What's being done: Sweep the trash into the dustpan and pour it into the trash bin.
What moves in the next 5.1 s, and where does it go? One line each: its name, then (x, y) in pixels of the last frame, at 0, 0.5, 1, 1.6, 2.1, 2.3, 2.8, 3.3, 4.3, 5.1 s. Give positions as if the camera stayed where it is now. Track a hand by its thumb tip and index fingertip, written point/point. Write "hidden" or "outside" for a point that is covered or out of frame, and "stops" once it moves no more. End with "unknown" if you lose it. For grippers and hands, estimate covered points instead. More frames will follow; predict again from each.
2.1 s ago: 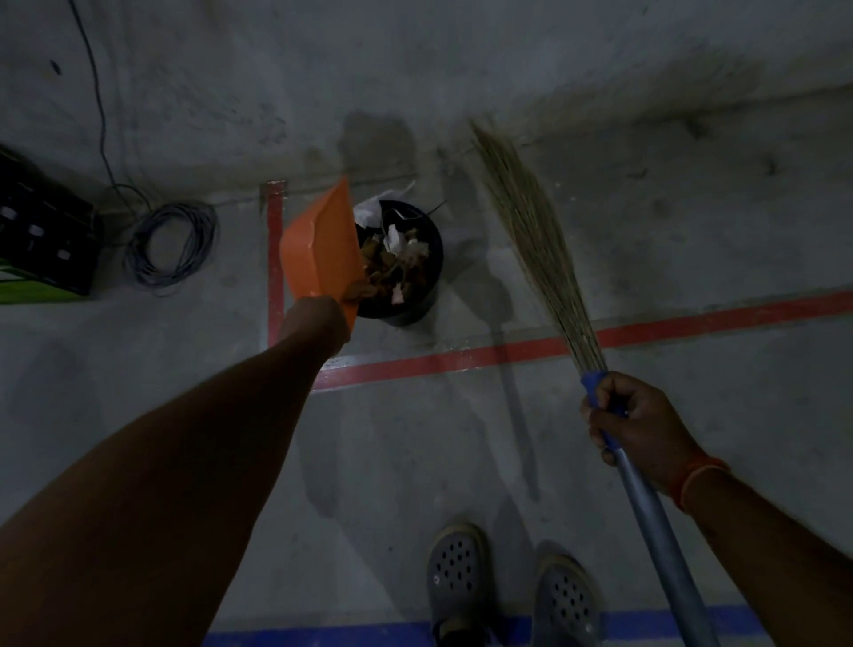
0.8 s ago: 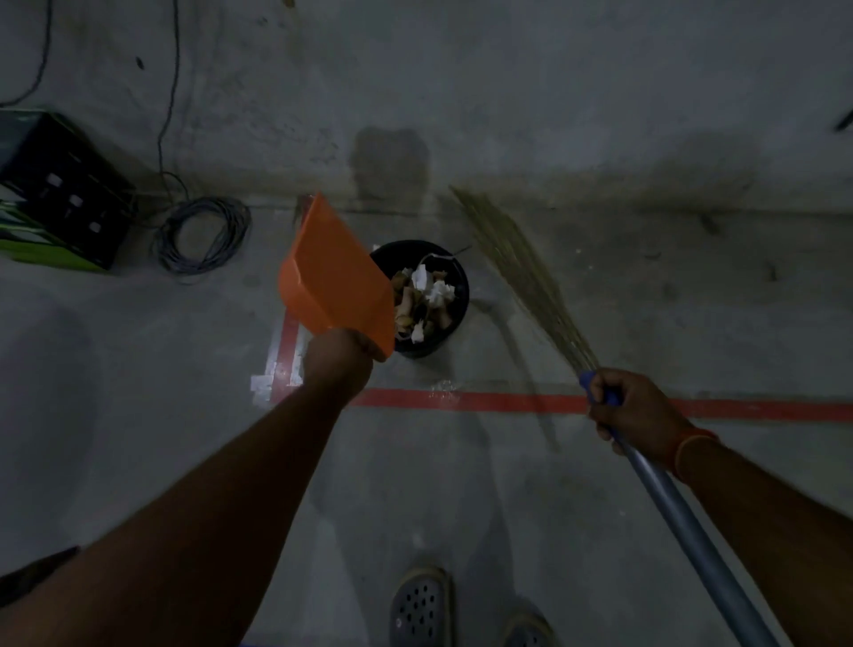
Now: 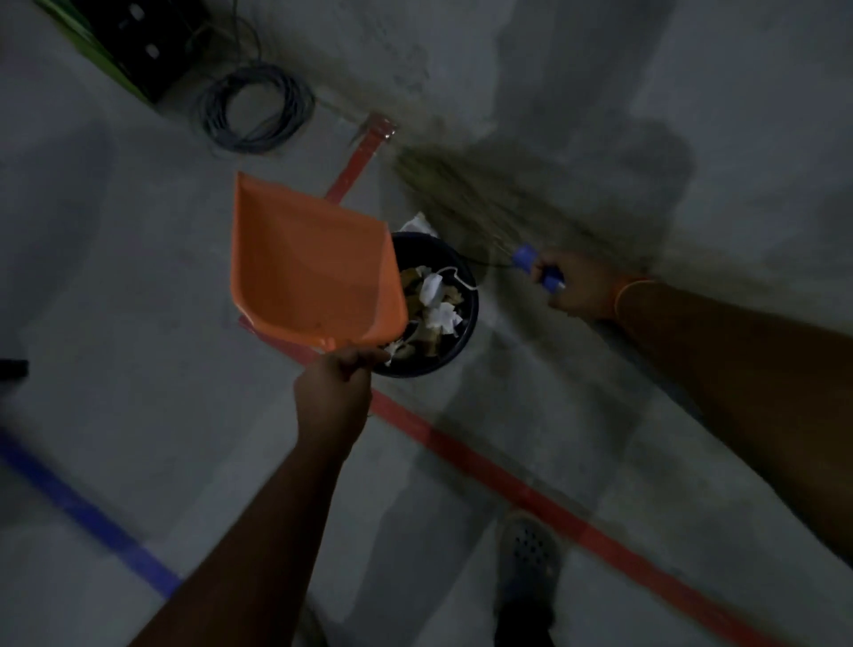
orange plastic dustpan: (317, 267) (357, 304) (380, 449) outside outside outside outside outside outside outside
grass broom with blue handle: (526, 259) (564, 301) (628, 486) outside outside outside outside outside outside outside
long white paper strip: (418, 225) (463, 339) (509, 458) outside outside outside outside outside outside outside
thin dark twig: (490, 264) hidden hidden (539, 617) outside outside outside outside outside outside
left hand: (360, 367)/(389, 354) (396, 409)/(427, 391) (418, 565)/(455, 549) outside outside outside outside outside outside outside
right hand: (555, 302)/(538, 286) (593, 332)/(576, 318) (663, 530)/(642, 510) outside outside outside outside outside outside outside

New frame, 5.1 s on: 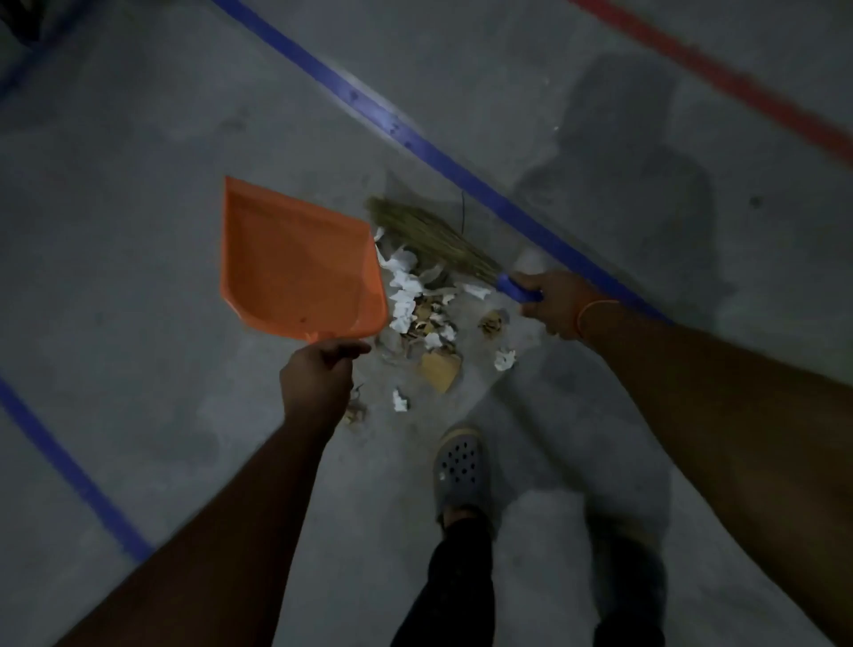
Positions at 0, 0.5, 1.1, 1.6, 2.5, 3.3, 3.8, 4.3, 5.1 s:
orange plastic dustpan: (303, 264) (278, 278) (252, 255) (208, 248) (220, 338) (240, 357) (233, 354) (206, 340) (204, 347)
grass broom with blue handle: (507, 284) (503, 502) (428, 394) (308, 514) (305, 515) (243, 510) (203, 518) (187, 550) (200, 531)
long white paper strip: (396, 261) (396, 261) (396, 261) (239, 334) (284, 343) (314, 312) (299, 276) (287, 262) (287, 262)
flat brown cardboard piece: (440, 370) (434, 409) (390, 407) (353, 402) hidden hidden hidden (228, 350) (230, 354)
crumpled white tissue: (405, 302) (396, 370) (355, 375) (264, 385) (305, 388) (270, 383) (227, 381) (258, 342) (247, 349)
left hand: (343, 363)/(365, 342) (282, 392)/(316, 380) (222, 342)/(238, 354) (163, 314)/(177, 332) (177, 342)/(175, 352) (221, 364)/(217, 371) (215, 367)/(217, 375) (177, 345)/(178, 350) (162, 343)/(162, 351)
right hand: (523, 307)/(515, 271) (499, 549)/(520, 492) (422, 421)/(444, 386) (292, 542)/(326, 516) (291, 515)/(326, 514) (225, 521)/(253, 499) (199, 531)/(202, 509) (185, 559)/(191, 541) (190, 541)/(210, 522)

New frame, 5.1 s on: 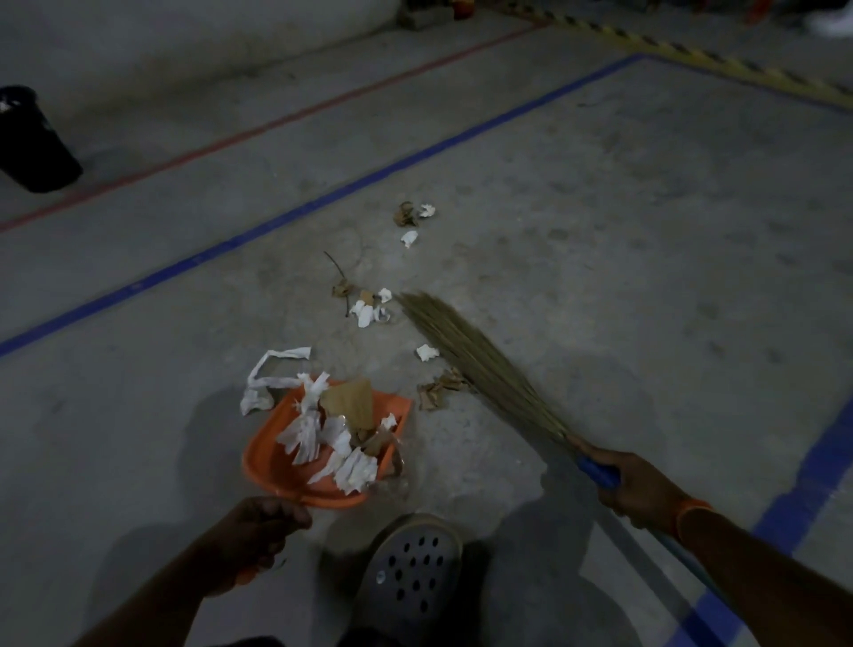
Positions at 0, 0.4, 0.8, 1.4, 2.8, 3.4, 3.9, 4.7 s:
orange plastic dustpan: (327, 444) (337, 440) (344, 436) (334, 401) outside outside outside outside
grass broom with blue handle: (589, 466) (571, 473) (526, 495) (531, 450) (239, 101) outside (27, 25) (25, 43)
flat brown cardboard piece: (349, 403) (357, 401) (349, 413) (322, 386) outside outside outside outside
crumpled white tissue: (349, 466) (360, 458) (373, 455) (365, 426) (85, 160) outside outside outside
left hand: (291, 526)/(303, 531) (304, 518)/(319, 524) (322, 504)/(331, 509) (314, 478)/(323, 482) (14, 199)/(33, 190) outside outside outside
right hand: (607, 491)/(573, 440) (585, 504)/(555, 452) (548, 526)/(510, 475) (548, 477)/(514, 420) (240, 124)/(232, 67) outside (28, 33)/(23, 15) (28, 52)/(23, 33)

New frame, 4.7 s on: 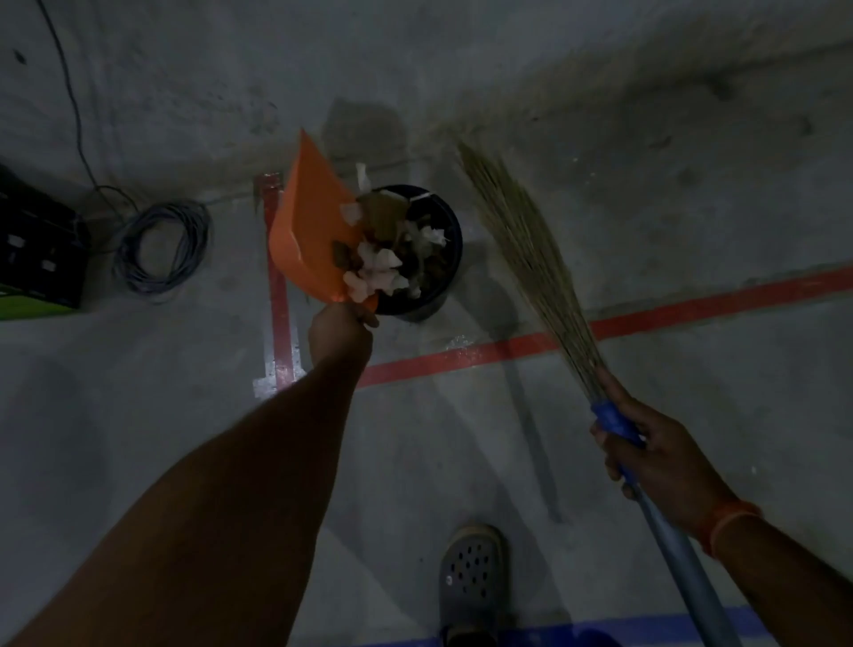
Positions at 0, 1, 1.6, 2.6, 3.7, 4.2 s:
orange plastic dustpan: (320, 227) (349, 168) (353, 268) outside outside outside
grass broom with blue handle: (605, 411) (672, 433) (749, 505) outside outside outside
crumpled white tissue: (376, 271) (408, 292) hidden hidden hidden hidden
left hand: (349, 328)/(374, 322) (348, 289)/(355, 301) (385, 407)/(398, 406) outside outside outside
right hand: (603, 437)/(602, 373) (665, 459)/(667, 385) (745, 544)/(731, 467) outside outside outside

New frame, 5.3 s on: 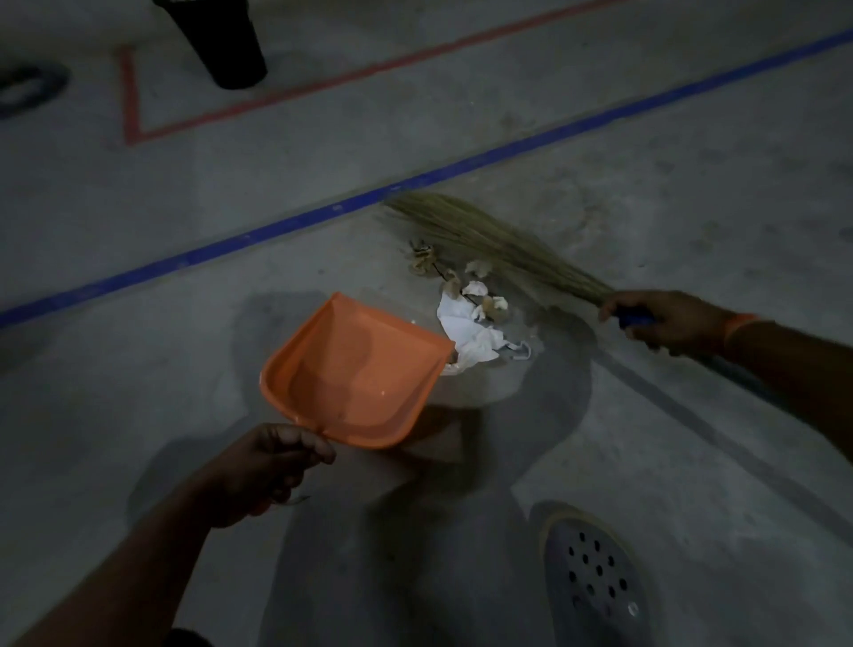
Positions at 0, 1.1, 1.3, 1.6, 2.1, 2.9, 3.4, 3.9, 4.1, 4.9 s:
orange plastic dustpan: (356, 372) (376, 458) (372, 462) (374, 417) (376, 404) (377, 403) (385, 387) (376, 383) (368, 397) (393, 444)
grass broom with blue handle: (624, 313) (668, 375) (651, 387) (633, 405) (629, 409) (620, 409) (603, 449) (601, 442) (625, 442) (614, 486)
long white paper strip: (467, 331) (467, 331) (467, 331) (467, 331) (450, 338) (442, 341) (399, 396) (388, 401) (374, 421) (396, 458)
thin dark twig: (437, 268) (437, 268) (437, 268) (437, 268) hidden hidden hidden (394, 347) (407, 368) (439, 416)
crumpled brown scrap: (422, 256) (422, 256) (422, 256) (422, 256) (436, 296) (427, 296) (379, 349) (354, 350) (345, 362) (374, 401)
left hand: (313, 454)/(329, 461) (280, 532)/(288, 542) (282, 531)/(295, 540) (319, 494)/(330, 500) (313, 480)/(318, 489) (325, 473)/(338, 478) (347, 444)/(365, 450) (329, 453)/(344, 461) (302, 479)/(317, 485) (333, 523)/(332, 527)
right hand: (635, 329)/(605, 317) (676, 391)/(644, 376) (664, 403)/(632, 390) (646, 422)/(613, 409) (646, 424)/(613, 411) (634, 424)/(603, 412) (614, 467)/(576, 448) (607, 461)/(580, 440) (633, 458)/(606, 446) (623, 509)/(592, 485)

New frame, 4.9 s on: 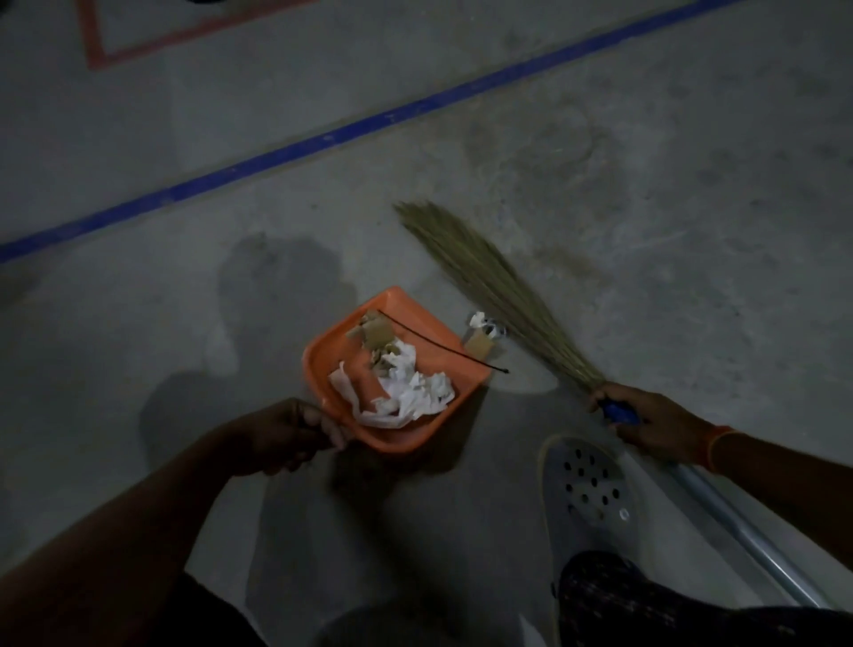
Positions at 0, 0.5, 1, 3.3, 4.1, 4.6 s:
orange plastic dustpan: (396, 371) (416, 331) (399, 166) outside outside outside
grass broom with blue handle: (610, 408) (575, 389) (559, 231) outside outside outside
long white paper strip: (397, 394) (429, 349) (413, 186) outside outside hidden
crumpled brown scrap: (375, 334) (398, 298) (365, 156) hidden hidden hidden
left hand: (341, 443)/(339, 449) (377, 395)/(392, 400) (391, 240)/(405, 239) outside outside outside
right hand: (617, 429)/(590, 407) (585, 407)/(557, 388) (578, 243)/(543, 230) outside outside outside

